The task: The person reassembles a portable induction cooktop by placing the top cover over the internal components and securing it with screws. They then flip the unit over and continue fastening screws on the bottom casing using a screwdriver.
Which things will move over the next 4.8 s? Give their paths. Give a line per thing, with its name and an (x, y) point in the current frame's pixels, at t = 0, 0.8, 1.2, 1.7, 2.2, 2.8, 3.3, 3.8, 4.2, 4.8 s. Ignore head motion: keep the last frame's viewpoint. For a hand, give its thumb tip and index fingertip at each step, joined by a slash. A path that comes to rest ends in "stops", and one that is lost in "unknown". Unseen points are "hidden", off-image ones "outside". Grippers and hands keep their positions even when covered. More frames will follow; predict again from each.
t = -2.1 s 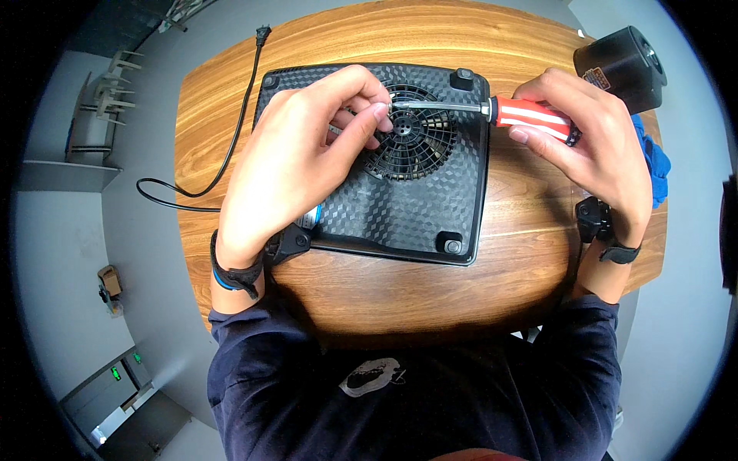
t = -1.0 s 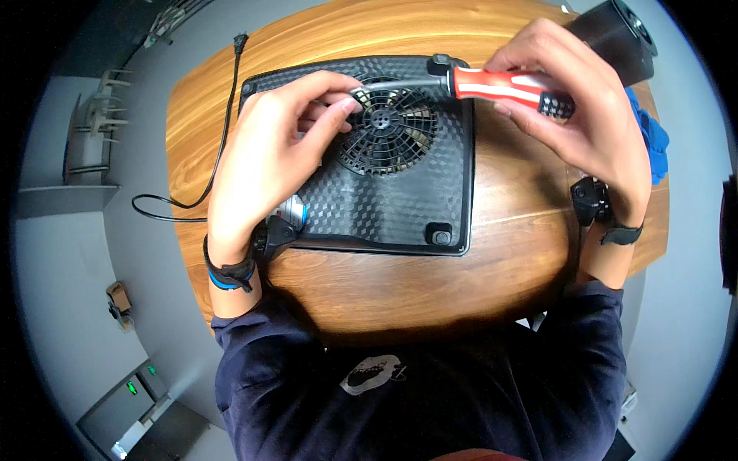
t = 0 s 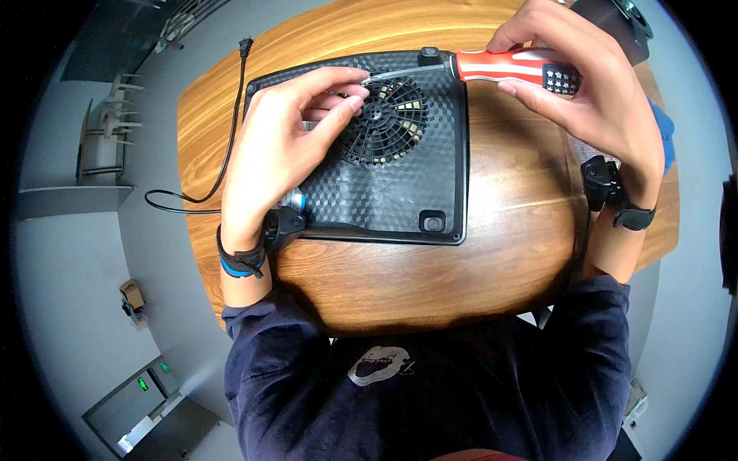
black induction cooktop: (349, 146) (349, 146) (349, 146) (349, 146) (349, 159) (343, 183) (335, 176) stops
stars-and-stripes screwdriver: (480, 66) (469, 76) (500, 43) (535, 39) (538, 61) (526, 109) (525, 118) (493, 113) (491, 116) (476, 101)
small silver screw: (367, 80) (359, 93) (391, 46) (460, 38) (478, 73) (478, 131) (474, 133) hidden hidden hidden
left hand: (352, 104)/(361, 74) (354, 104)/(356, 85) (358, 132)/(365, 59) (408, 132)/(431, 75) (422, 165)/(453, 109) (400, 209)/(448, 159) (407, 208)/(453, 158) (413, 199)/(452, 155) (416, 216)/(418, 181) (376, 274)/(416, 235)
right hand: (511, 85)/(509, 48) (502, 98)/(491, 60) (529, 64)/(531, 31) (549, 51)/(562, 33) (555, 73)/(560, 53) (553, 119)/(557, 95) (549, 129)/(546, 104) (518, 119)/(501, 91) (514, 123)/(504, 100) (492, 84)/(489, 57)

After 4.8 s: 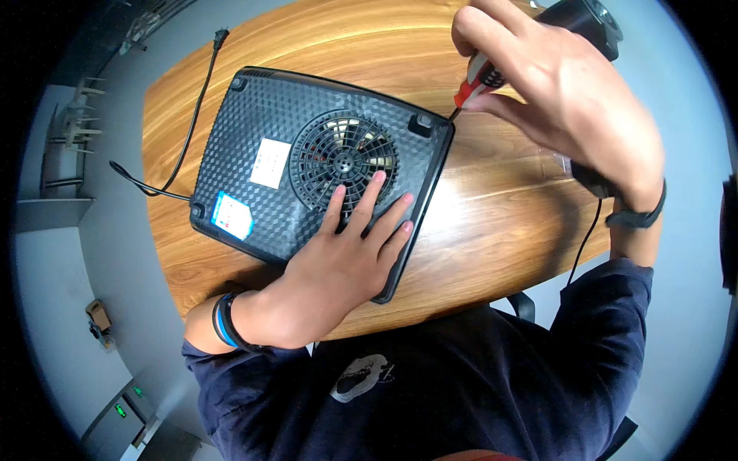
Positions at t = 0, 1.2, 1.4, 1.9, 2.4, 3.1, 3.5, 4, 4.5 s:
stars-and-stripes screwdriver: (472, 89) (471, 61) (472, 63) (477, 71) (474, 72) (469, 70) (473, 72) (511, 58) (490, 124)
right hand: (488, 74)/(488, 48) (504, 63)/(488, 24) (512, 56)/(493, 17) (499, 58)/(491, 30) (490, 59)/(496, 24) (498, 74)/(488, 33) (486, 73)/(486, 29) (534, 54)/(541, 38) (490, 152)/(490, 112)

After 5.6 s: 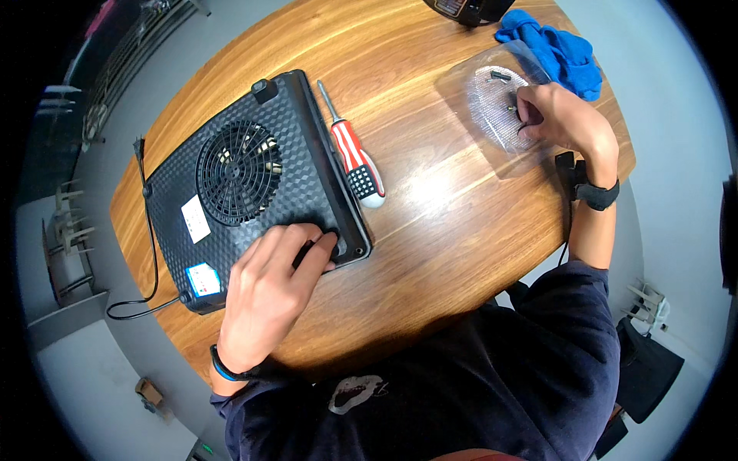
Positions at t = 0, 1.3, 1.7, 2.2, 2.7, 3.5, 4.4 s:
black induction cooktop: (240, 191) (233, 180) stops
stars-and-stripes screwdriver: (347, 142) (347, 142) (347, 142) (347, 142) (347, 142) (369, 124) (441, 125)
small silver screw: (512, 108) (512, 108) (496, 118) (467, 136) (379, 165) hidden (349, 161)
left hand: (321, 266)/(326, 241) (301, 230)/(336, 191) (307, 231)/(335, 191) (317, 226)/(343, 197) (335, 215)/(338, 190) (339, 208)/(336, 193) (326, 198)/(325, 181)
right hand: (529, 132)/(533, 116) (534, 138)/(533, 121) (534, 139)/(529, 126) (481, 143)/(475, 125) (385, 171)/(382, 156) (371, 158)/(371, 113) (446, 149)/(442, 107)

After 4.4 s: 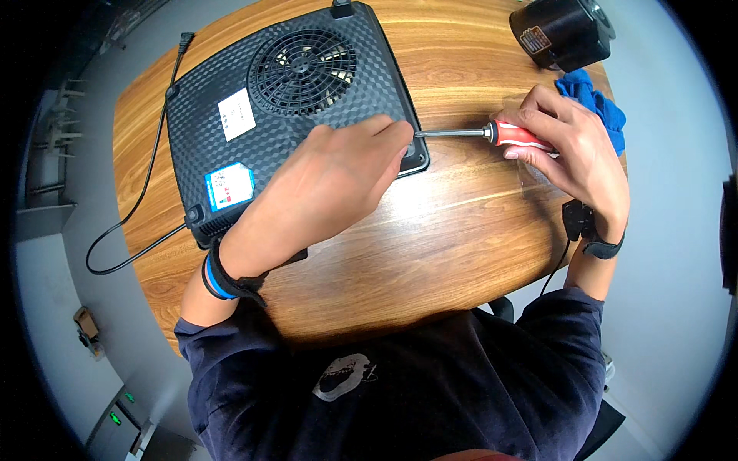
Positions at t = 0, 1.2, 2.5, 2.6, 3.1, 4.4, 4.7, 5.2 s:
stars-and-stripes screwdriver: (507, 134) (500, 147) (501, 155) (496, 154) (443, 133) (468, 141) (474, 128) (472, 141)
small silver screw: (416, 134) (412, 146) (423, 156) (420, 157) hidden hidden hidden hidden
left hand: (393, 157)/(394, 141) (390, 161)/(391, 144) (358, 172)/(411, 155) (357, 172)/(411, 155) (360, 178)/(400, 153) (374, 173)/(409, 151) (377, 172)/(409, 151) (381, 176)/(413, 153)
right hand: (509, 154)/(514, 121) (505, 170)/(500, 131) (515, 166)/(516, 137) (511, 162)/(510, 136) (484, 165)/(461, 127) (484, 154)/(490, 106) (500, 150)/(493, 89) (486, 162)/(495, 100)

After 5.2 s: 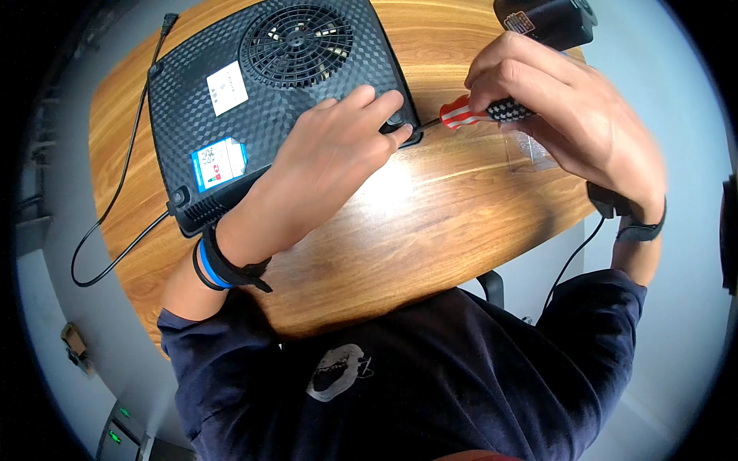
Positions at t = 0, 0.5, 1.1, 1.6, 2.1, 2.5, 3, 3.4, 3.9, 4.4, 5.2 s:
stars-and-stripes screwdriver: (464, 112) (467, 105) (471, 94) (475, 113) (476, 113) (473, 102) (469, 106) (473, 87) (480, 91) (483, 104) (457, 90)
left hand: (370, 151)/(400, 127) (373, 146)/(400, 126) (380, 144)/(401, 126) (382, 143)/(407, 124) (379, 142)/(407, 121) (378, 141)/(406, 119) (378, 139)/(407, 121) (381, 138)/(411, 117) (383, 138)/(411, 117) (375, 139)/(406, 121) (338, 166)/(398, 136)
right hand: (479, 130)/(487, 72) (504, 109)/(503, 70) (490, 107)/(496, 59) (491, 120)/(505, 75) (495, 124)/(506, 74) (478, 117)/(503, 66) (482, 126)/(496, 80) (506, 96)/(495, 51) (500, 96)/(508, 48) (486, 74)/(529, 74) (470, 118)/(468, 85)

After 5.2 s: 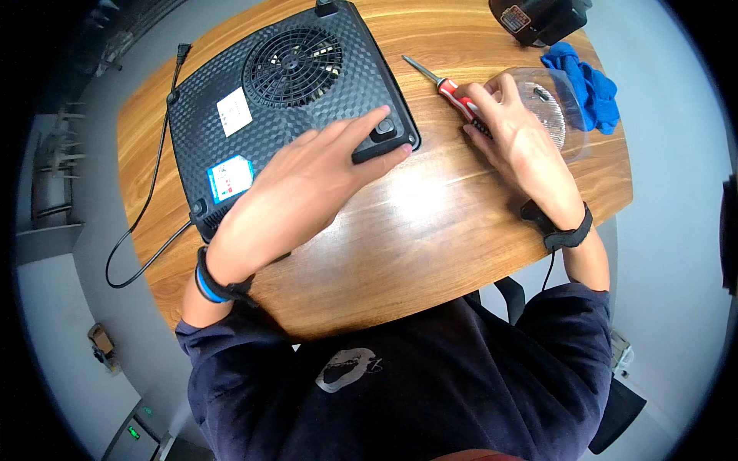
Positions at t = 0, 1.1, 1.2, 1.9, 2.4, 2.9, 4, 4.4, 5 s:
black induction cooktop: (281, 101) (298, 112) (304, 114) (309, 113) (308, 118) (289, 111) (271, 112) (272, 99) (262, 95)
stars-and-stripes screwdriver: (458, 99) (462, 73) stops
left hand: (344, 178)/(399, 148) (271, 235)/(244, 160) (282, 248)/(257, 168) (249, 261)/(312, 181) (237, 247)/(295, 138) (213, 239)/(249, 134) (245, 229)/(248, 169) (267, 234)/(277, 172) (249, 236)/(304, 146)
right hand: (471, 126)/(465, 93) (451, 131)/(445, 91) (456, 126)/(450, 83) (485, 136)/(479, 95) (438, 176)/(432, 122) (406, 141)/(407, 74) (389, 118)/(349, 74) (383, 93)/(343, 55) (404, 100)/(374, 70)

